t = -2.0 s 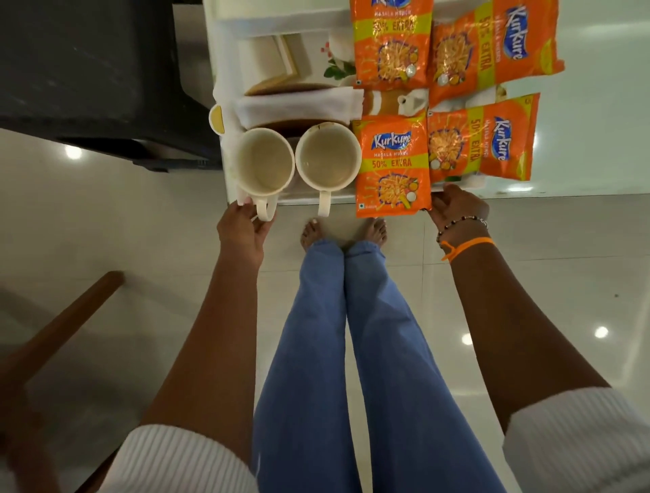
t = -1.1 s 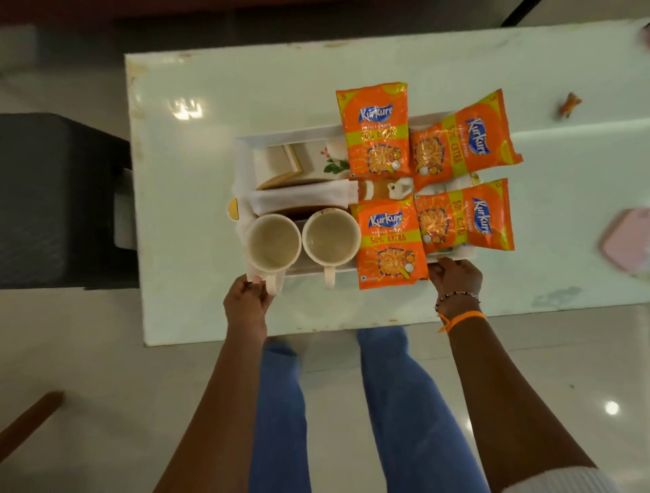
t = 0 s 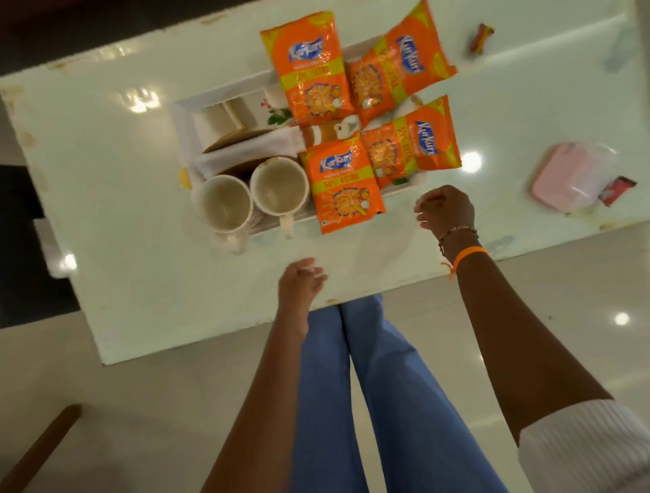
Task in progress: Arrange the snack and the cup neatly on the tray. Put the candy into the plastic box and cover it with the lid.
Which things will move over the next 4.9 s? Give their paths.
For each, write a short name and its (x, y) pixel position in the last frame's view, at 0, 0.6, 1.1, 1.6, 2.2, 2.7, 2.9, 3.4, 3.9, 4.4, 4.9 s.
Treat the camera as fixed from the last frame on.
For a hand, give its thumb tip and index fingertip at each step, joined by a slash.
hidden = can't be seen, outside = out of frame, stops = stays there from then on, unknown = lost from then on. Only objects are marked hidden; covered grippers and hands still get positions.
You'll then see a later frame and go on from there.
clear plastic box: (583, 176) (583, 176) (486, 205) (459, 190) (446, 191) (432, 196) (458, 194) (465, 178) (460, 138) (425, 104) (453, 88)
pink plastic lid: (561, 177) (561, 177) (507, 180) (497, 183) (490, 201) (473, 196) stops
red wrapped candy: (616, 190) (616, 190) (616, 190) (616, 190) (616, 190) (616, 190) (618, 189) (565, 167) (478, 132) (440, 97) (471, 85)
brown and yellow wrapped candy: (481, 39) (481, 39) (481, 39) (481, 39) (481, 39) (481, 39) (481, 39) (481, 39) (481, 39) (496, 71) (483, 53)
left hand: (313, 273)/(316, 258) (429, 239)/(443, 239) (492, 175)/(490, 190) (544, 169)/(477, 161) (528, 168)/(472, 156) (455, 168)/(473, 167) (478, 164)/(500, 169) (503, 140)/(491, 141) (485, 92)/(490, 94) (433, 62)/(449, 61) (472, 30)/(477, 43)
right hand: (422, 204)/(416, 205) (562, 205)/(564, 149) (578, 190)/(532, 180) (509, 181)/(504, 164) (507, 203)/(496, 205) (588, 212)/(595, 182) (585, 207)/(604, 181) (576, 173)/(574, 164) (546, 102)/(536, 90) (510, 80)/(500, 70) (547, 42)/(542, 38)

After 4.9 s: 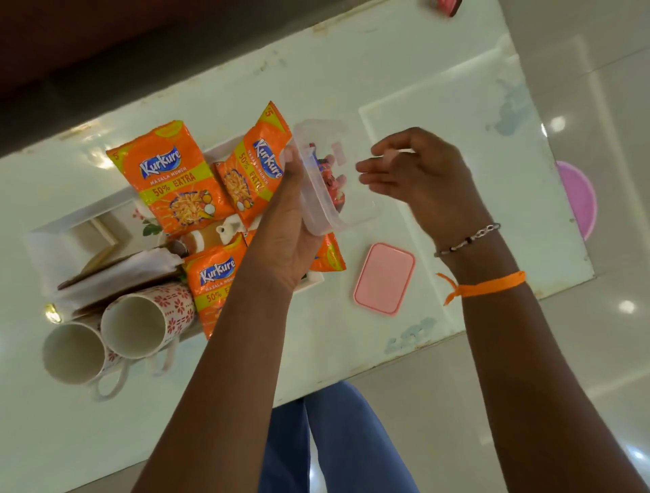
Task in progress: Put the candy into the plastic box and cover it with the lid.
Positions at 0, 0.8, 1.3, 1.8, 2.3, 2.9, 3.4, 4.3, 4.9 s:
clear plastic box: (331, 178) (329, 124) (292, 202) (301, 287) (267, 355) (251, 386) (240, 384) (152, 379) (44, 270)
pink plastic lid: (384, 278) (384, 278) (384, 278) (384, 278) (385, 264) (320, 363) (269, 351) (167, 362) (46, 261)
red wrapped candy: (331, 189) (327, 124) (283, 212) (279, 318) (245, 408) hidden hidden hidden hidden
brown and yellow wrapped candy: (325, 166) (330, 106) (294, 180) (301, 269) (276, 340) hidden hidden hidden hidden
red wrapped candy: (449, 6) outside (395, 169) (297, 320) (261, 395) hidden hidden hidden hidden
left hand: (296, 154)/(322, 152) (287, 88)/(321, 94) (250, 174)/(294, 166) (255, 278)/(294, 265) (233, 386)/(264, 290) (223, 447)/(241, 301) (212, 420)/(247, 326) (52, 357)/(107, 375) outside
right hand: (382, 156)/(369, 159) (423, 69)/(417, 14) (397, 174)/(400, 156) (323, 275)/(343, 250) (351, 280)/(384, 238) (305, 384)/(325, 397) (228, 419)/(267, 360) (195, 323)/(182, 352) (82, 253)/(81, 220)

